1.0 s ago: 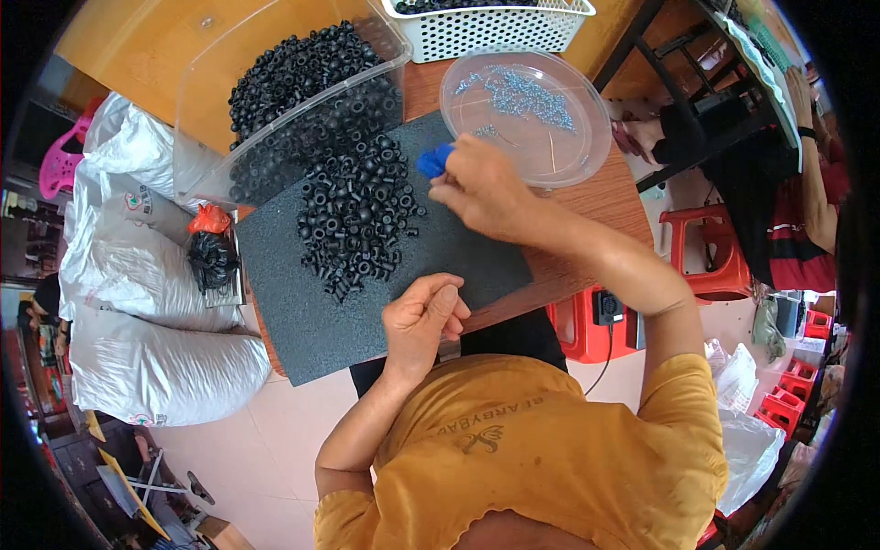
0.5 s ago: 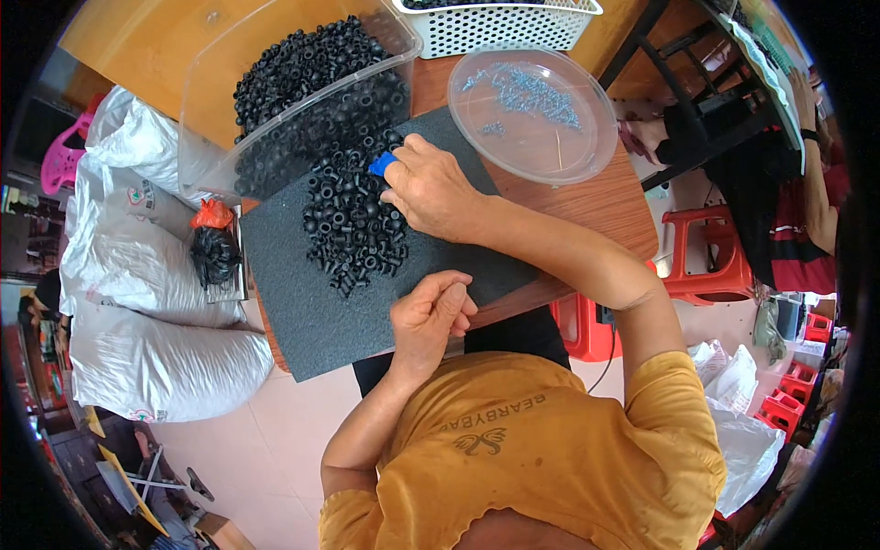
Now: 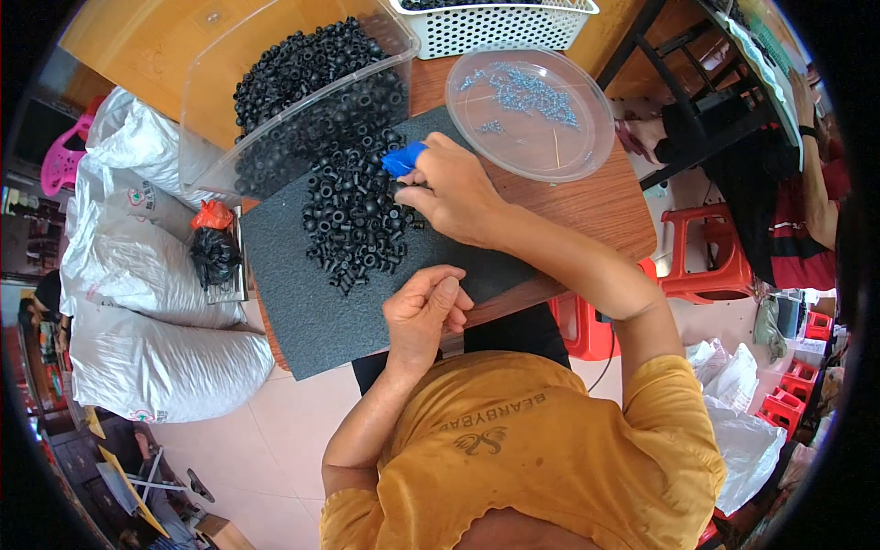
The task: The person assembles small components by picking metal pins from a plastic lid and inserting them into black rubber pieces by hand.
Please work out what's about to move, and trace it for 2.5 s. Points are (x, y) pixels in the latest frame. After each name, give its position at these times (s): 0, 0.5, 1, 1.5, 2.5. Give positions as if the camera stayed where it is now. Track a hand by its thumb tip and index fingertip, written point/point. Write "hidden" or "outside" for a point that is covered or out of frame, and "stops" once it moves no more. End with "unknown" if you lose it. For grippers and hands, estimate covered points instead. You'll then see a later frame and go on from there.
left hand: (453, 279)/(460, 273) (427, 263)/(429, 254) (418, 261)/(429, 252) (432, 270)/(427, 253) (440, 275)/(437, 262)
right hand: (407, 196)/(417, 181) (444, 268)/(433, 252) (449, 265)/(444, 245) (442, 272)/(445, 250) (511, 115)/(511, 114)

